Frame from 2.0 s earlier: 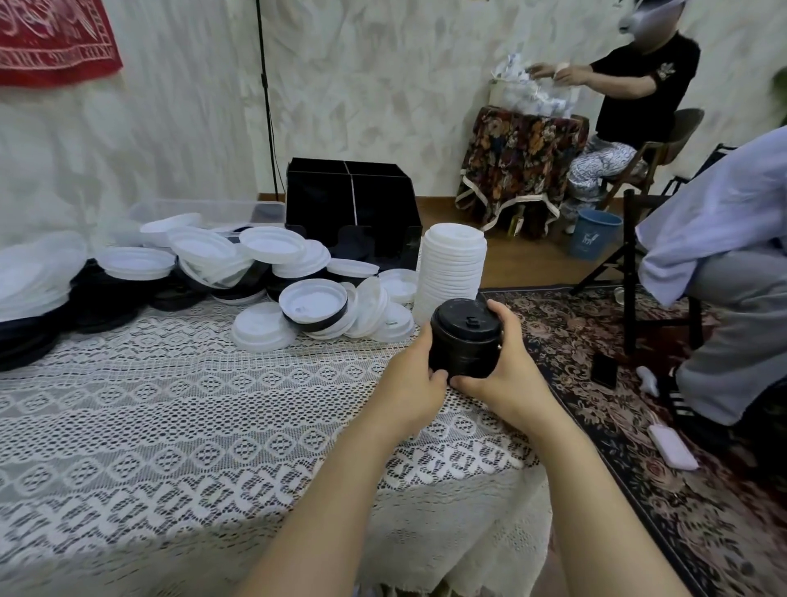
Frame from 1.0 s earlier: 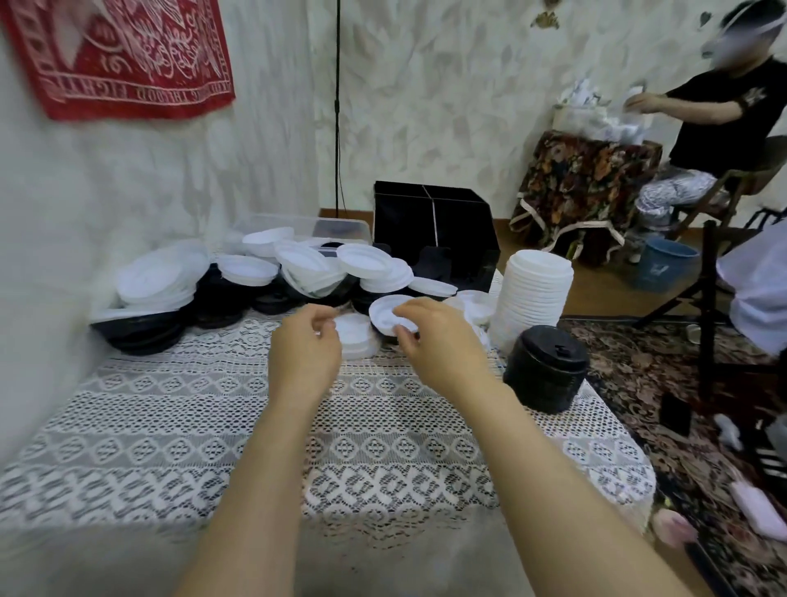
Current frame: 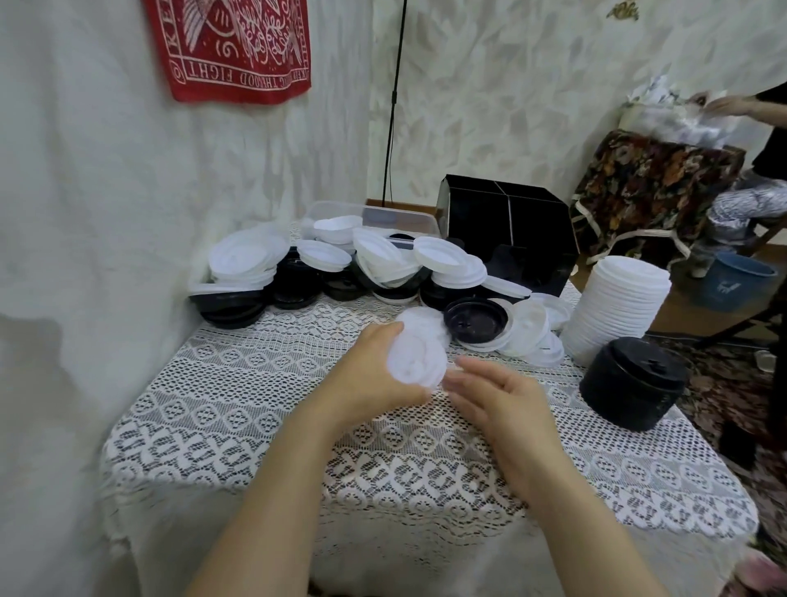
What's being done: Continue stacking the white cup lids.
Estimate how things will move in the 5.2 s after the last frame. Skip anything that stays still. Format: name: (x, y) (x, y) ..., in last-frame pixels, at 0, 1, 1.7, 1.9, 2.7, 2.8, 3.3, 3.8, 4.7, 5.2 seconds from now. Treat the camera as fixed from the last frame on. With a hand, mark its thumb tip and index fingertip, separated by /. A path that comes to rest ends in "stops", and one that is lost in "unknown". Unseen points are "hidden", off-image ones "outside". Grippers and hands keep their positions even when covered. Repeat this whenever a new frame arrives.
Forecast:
white cup lid: (417, 358) (398, 399) hidden hidden hidden hidden hidden hidden hidden hidden
nested white cup lids: (423, 322) (408, 326) (402, 383) (401, 389) (402, 393) (403, 394) (416, 382) (421, 384) stops
left hand: (432, 392)/(405, 313) (401, 438)/(398, 338) (389, 435)/(384, 331) (391, 436)/(386, 333) (398, 418)/(398, 354) (397, 420)/(397, 356) (411, 417)/(403, 337) (416, 411)/(403, 342) (421, 417)/(408, 349) (420, 425)/(411, 354)
right hand: (451, 379)/(449, 360) (391, 346)/(401, 292) (394, 416)/(396, 354) (394, 423)/(393, 358) (393, 427)/(388, 373) (393, 429)/(388, 372) (410, 420)/(424, 338) (407, 414)/(425, 348) (456, 293)/(464, 261) (448, 273)/(445, 262)

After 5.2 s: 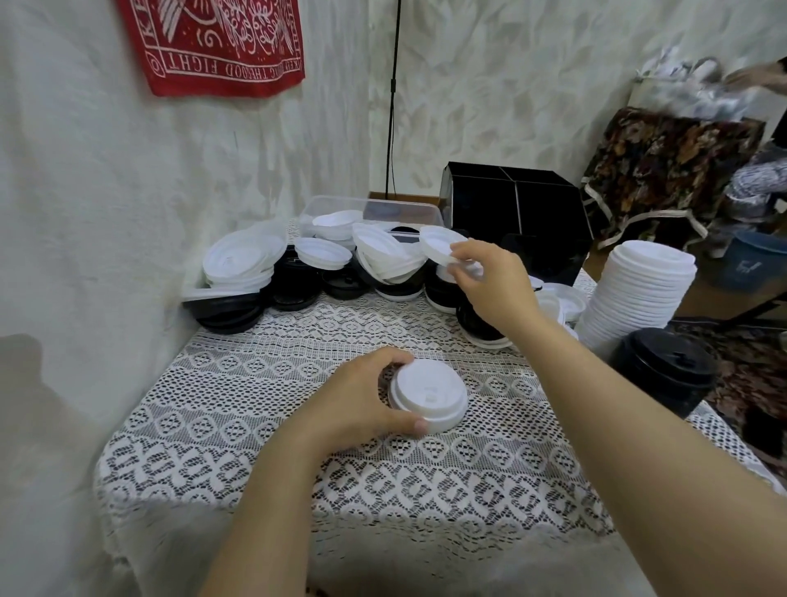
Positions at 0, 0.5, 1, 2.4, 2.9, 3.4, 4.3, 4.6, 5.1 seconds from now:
nested white cup lids: (429, 391) (433, 413) (433, 413) hidden hidden hidden hidden hidden hidden
white cup lid: (446, 247) (450, 342) (439, 339) (431, 383) (428, 386) (426, 387) hidden hidden hidden
nested white cup lids: (450, 272) (450, 272) (450, 272) (450, 272) (461, 263) (445, 313) (424, 340) (423, 353) (433, 382)
white cup lid: (535, 282) (535, 282) (535, 282) (535, 282) (535, 282) (535, 282) (535, 282) (535, 282) (502, 273)
left hand: (428, 430)/(416, 354) (443, 406)/(417, 317) (470, 376)/(420, 294) (443, 424)/(423, 341) (434, 420)/(421, 338) (377, 303)/(386, 295) (439, 380)/(415, 302) (455, 393)/(424, 310) (455, 420)/(436, 338)
right hand: (452, 266)/(450, 255) (478, 340)/(459, 326) (447, 368)/(433, 345) (429, 419)/(413, 370) (438, 279)/(483, 244) (446, 355)/(446, 284) (423, 386)/(432, 300) (449, 380)/(451, 296) (504, 274)/(508, 252)

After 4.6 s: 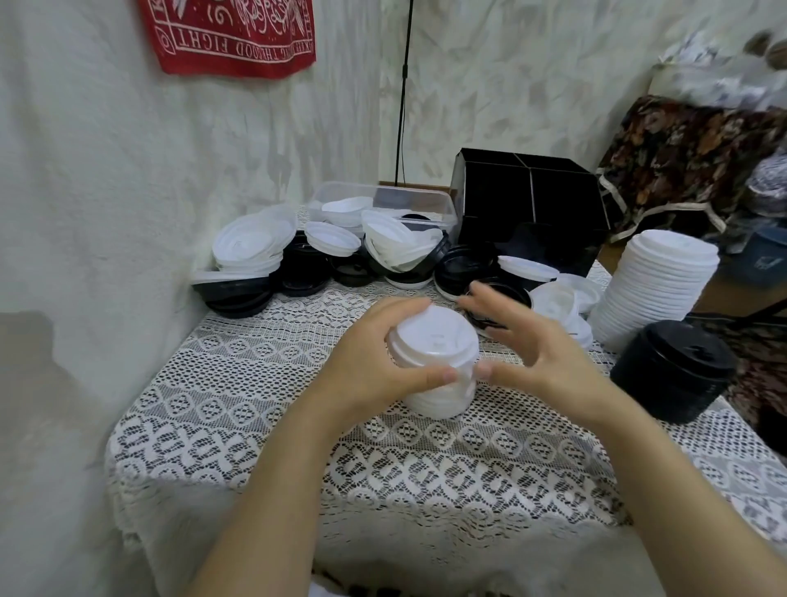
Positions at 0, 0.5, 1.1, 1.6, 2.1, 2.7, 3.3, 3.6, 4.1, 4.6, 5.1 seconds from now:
nested white cup lids: (434, 338) (443, 370) (442, 370) (443, 373) hidden hidden hidden hidden hidden hidden hidden
white cup lid: (528, 267) (515, 262) (513, 244) (461, 292) (436, 326) (446, 364) stops
nested white cup lids: (552, 304) (552, 304) (552, 304) (552, 304) (552, 304) (552, 304) (547, 316) (545, 324) (574, 262) (490, 327) (485, 321)
left hand: (466, 380)/(435, 297) (464, 409)/(446, 326) (459, 418)/(439, 331) (464, 345)/(415, 272) (466, 356)/(425, 285) (478, 381)/(438, 322) (473, 388)/(433, 324) (475, 392)/(436, 331) (475, 391)/(436, 328) stops
right hand: (459, 368)/(463, 283) (517, 263)/(521, 240) (521, 249)/(515, 254) (496, 291)/(478, 286) (487, 327)/(479, 304) (481, 359)/(465, 338) (553, 350)/(551, 347) (556, 309)/(550, 310) (605, 273)/(595, 264) (547, 287)/(542, 270) (465, 341)/(482, 293)

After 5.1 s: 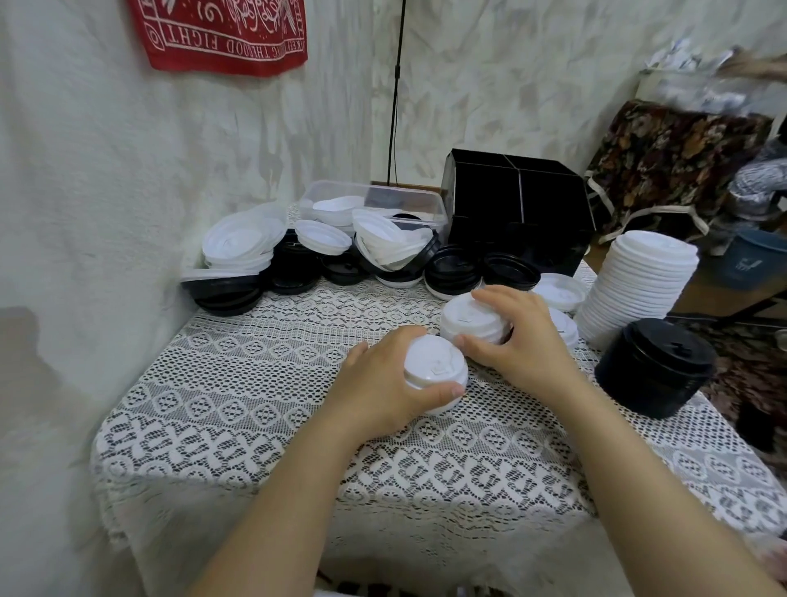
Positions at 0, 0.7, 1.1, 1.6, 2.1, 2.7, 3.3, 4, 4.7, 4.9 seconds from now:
nested white cup lids: (473, 319) (435, 335) (429, 350) (433, 359) (432, 360) (431, 359) hidden hidden hidden hidden
white cup lid: hidden hidden (474, 325) (474, 325) (477, 318) (476, 316) (432, 346) (429, 358) (388, 336) (391, 338)
black cup lid: (516, 335) (516, 335) (516, 335) (516, 335) (516, 335) (516, 335) (516, 335) (516, 335) (516, 335) (488, 321)
left hand: (463, 382)/(429, 323) (451, 378)/(423, 287) (432, 383)/(432, 318) (436, 387)/(432, 330) (439, 387)/(430, 326) (440, 387)/(423, 314) (455, 377)/(430, 308) (432, 405)/(434, 325) (388, 380)/(384, 305) (387, 382)/(386, 308)
right hand: (454, 339)/(470, 292) (438, 361)/(444, 293) (492, 317)/(489, 282) (460, 344)/(466, 295) (473, 341)/(482, 298) (462, 346)/(474, 308) (430, 381)/(425, 327) (436, 417)/(424, 345) (395, 378)/(393, 309) (464, 337)/(474, 320)

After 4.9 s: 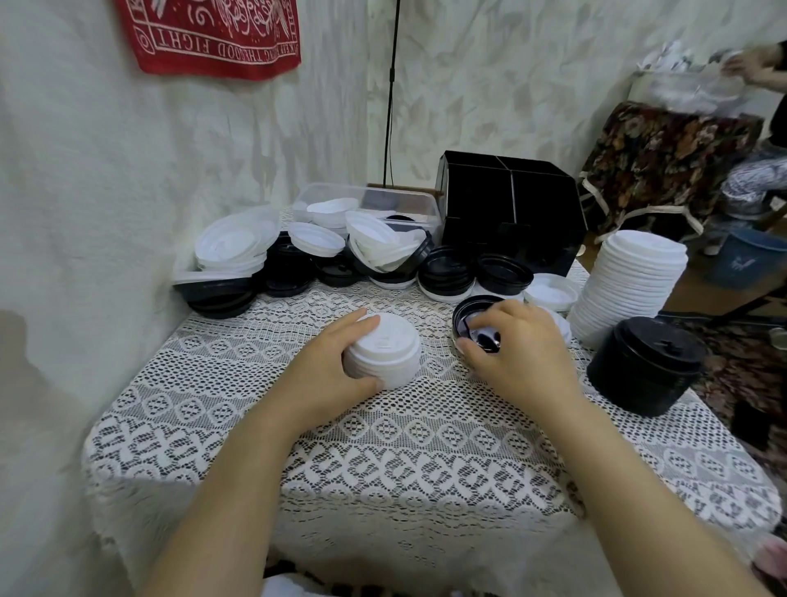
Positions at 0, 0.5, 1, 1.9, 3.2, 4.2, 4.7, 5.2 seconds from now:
white cup lid: hidden (471, 339) (471, 339) (458, 348) (406, 335) (389, 336) stops
left hand: (380, 383)/(379, 310) (382, 384)/(381, 310) (381, 384)/(382, 311) (382, 383)/(382, 312) (427, 381)/(409, 289) (399, 361)/(391, 308) stops
right hand: (456, 338)/(466, 321) (470, 321)/(474, 312) (470, 319)/(432, 297) (491, 343)/(492, 321) (415, 376)/(413, 293) (441, 392)/(446, 320) (451, 398)/(460, 313) (456, 402)/(456, 324)

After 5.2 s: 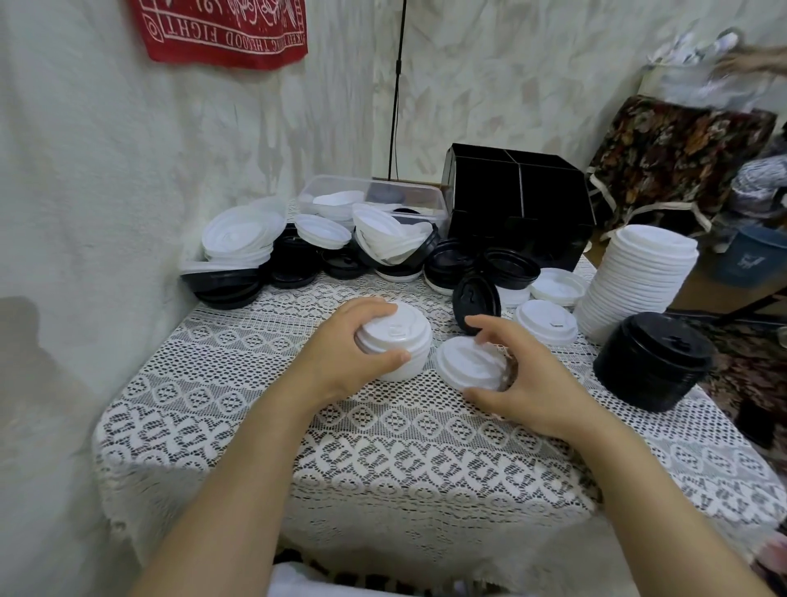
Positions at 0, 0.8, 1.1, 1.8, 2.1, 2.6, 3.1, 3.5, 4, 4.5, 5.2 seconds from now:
white cup lid: (472, 364) (430, 319) (395, 304) (393, 325) (397, 326) (397, 325) (397, 326) (395, 324) hidden hidden hidden
white cup lid: (546, 322) (546, 322) (546, 322) (546, 322) (546, 322) (536, 315) (532, 322) (472, 307) (392, 316) stops
left hand: (405, 354)/(399, 304) (446, 370)/(423, 280) (410, 337)/(401, 280) (406, 344)/(409, 304) (406, 344)/(412, 306) (406, 342)/(412, 306) (405, 343)/(410, 308) (410, 346)/(388, 281) (417, 366)/(370, 268) (409, 362)/(374, 278) (406, 340)/(381, 279)
right hand: (461, 394)/(462, 316) (431, 354)/(453, 270) (477, 333)/(484, 283) (426, 366)/(409, 314) (495, 320)/(524, 267) (517, 326)/(531, 304) (502, 330)/(532, 296) (438, 330)/(461, 270) (373, 338)/(378, 289) (371, 338)/(369, 301) (383, 326)/(369, 303)

